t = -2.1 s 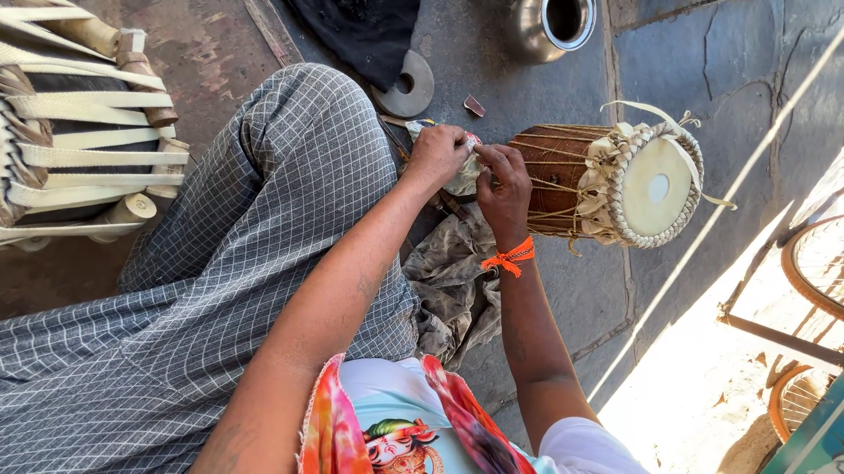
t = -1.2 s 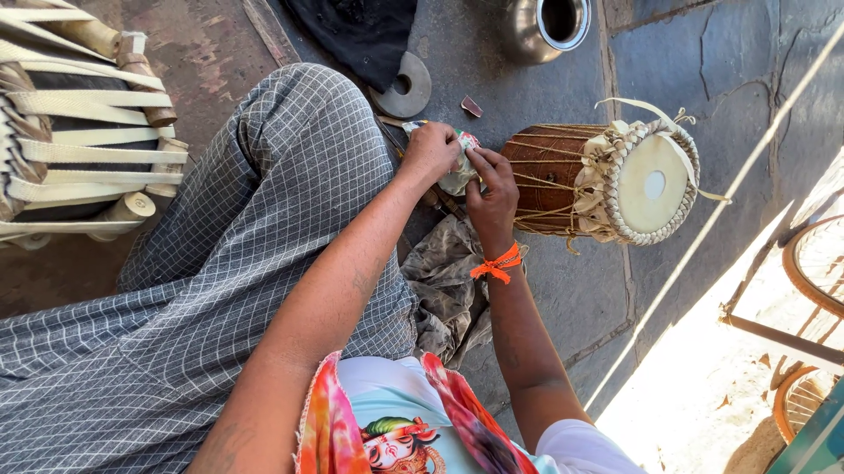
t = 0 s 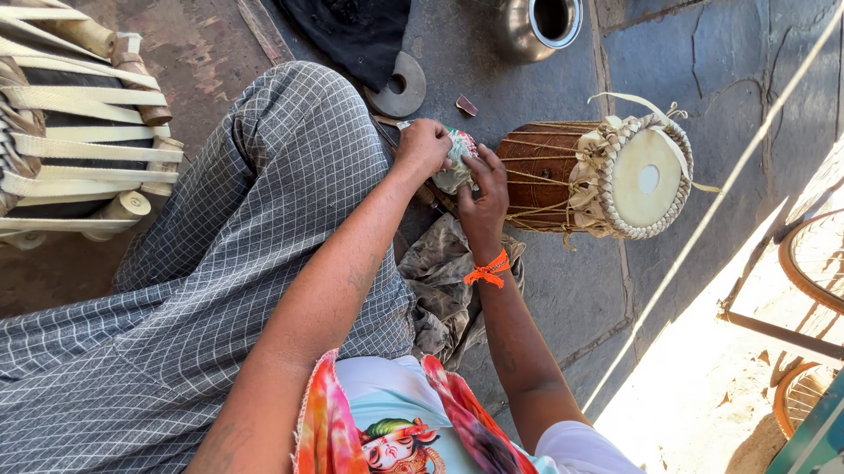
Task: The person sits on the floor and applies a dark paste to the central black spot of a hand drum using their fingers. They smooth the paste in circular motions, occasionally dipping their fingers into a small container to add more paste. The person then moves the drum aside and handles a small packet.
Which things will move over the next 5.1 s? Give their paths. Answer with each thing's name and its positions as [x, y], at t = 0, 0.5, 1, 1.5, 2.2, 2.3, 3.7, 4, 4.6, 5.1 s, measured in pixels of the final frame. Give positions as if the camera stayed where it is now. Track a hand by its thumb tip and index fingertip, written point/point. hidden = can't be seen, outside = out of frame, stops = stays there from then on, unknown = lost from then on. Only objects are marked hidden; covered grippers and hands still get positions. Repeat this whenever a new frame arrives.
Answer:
left hand: [449, 138]/[451, 144] [449, 137]/[451, 144] [449, 137]/[451, 144] [450, 140]/[452, 142] [447, 140]/[449, 143] [448, 140]/[449, 144] [478, 221]/[476, 220] [451, 208]/[450, 208] [455, 155]/[455, 157] [441, 157]/[445, 152]
right hand: [464, 183]/[465, 152] [461, 184]/[458, 149] [457, 188]/[458, 148] [461, 175]/[462, 135] [463, 179]/[466, 146] [460, 178]/[466, 144] outside outside outside [485, 176]/[489, 149]

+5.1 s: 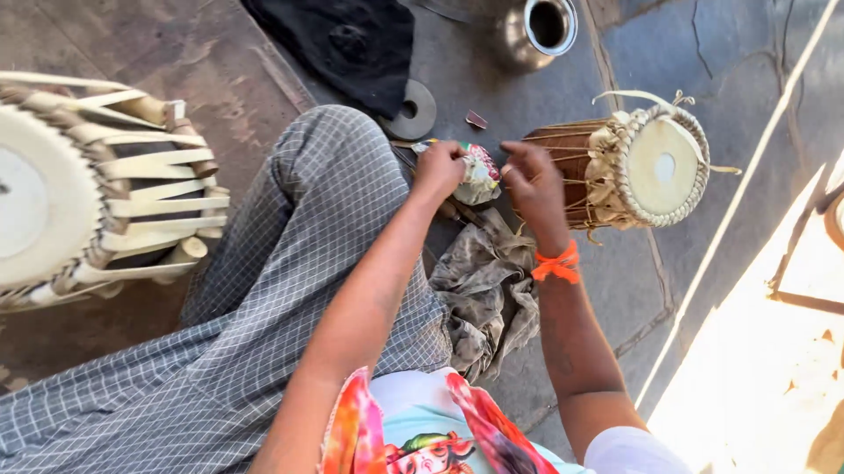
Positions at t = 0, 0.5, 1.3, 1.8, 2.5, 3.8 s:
small crumpled colourful plastic packet: [473, 172] [470, 169] [469, 167] [470, 169] [469, 168] [440, 151]
left hand: [461, 161]/[464, 156] [469, 160]/[469, 159] [468, 165]/[466, 161] [468, 163]/[467, 165] [466, 171]/[466, 170] [468, 202]/[472, 191]
right hand: [506, 171]/[506, 145] [479, 169]/[497, 136] [484, 172]/[502, 142] [485, 179]/[498, 143] [492, 190]/[484, 169] [53, 179]/outside

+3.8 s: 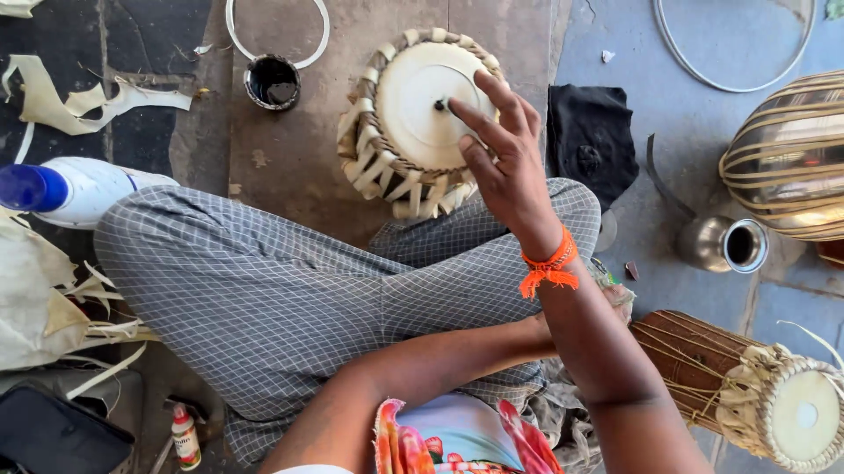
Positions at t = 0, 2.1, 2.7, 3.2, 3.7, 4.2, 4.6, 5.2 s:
small crumpled colourful plastic packet: [607, 284] [602, 305] stops
stained grey rag: [564, 411] [564, 411] [560, 414] [572, 416] [556, 417] [542, 414] [531, 411] [540, 446]
left hand: [608, 337]/[617, 331] [584, 370]/[593, 367] [569, 412]/[596, 384] [597, 411]/[602, 388] [372, 246]/[375, 211] outside outside [176, 244]/[174, 233]
right hand: [466, 142]/[451, 106] [672, 304]/[678, 317] [592, 395]/[597, 385] [612, 394]/[608, 386] [558, 381]/[563, 356] [499, 315]/[490, 300] [514, 351]/[508, 342] [543, 413]/[554, 392]

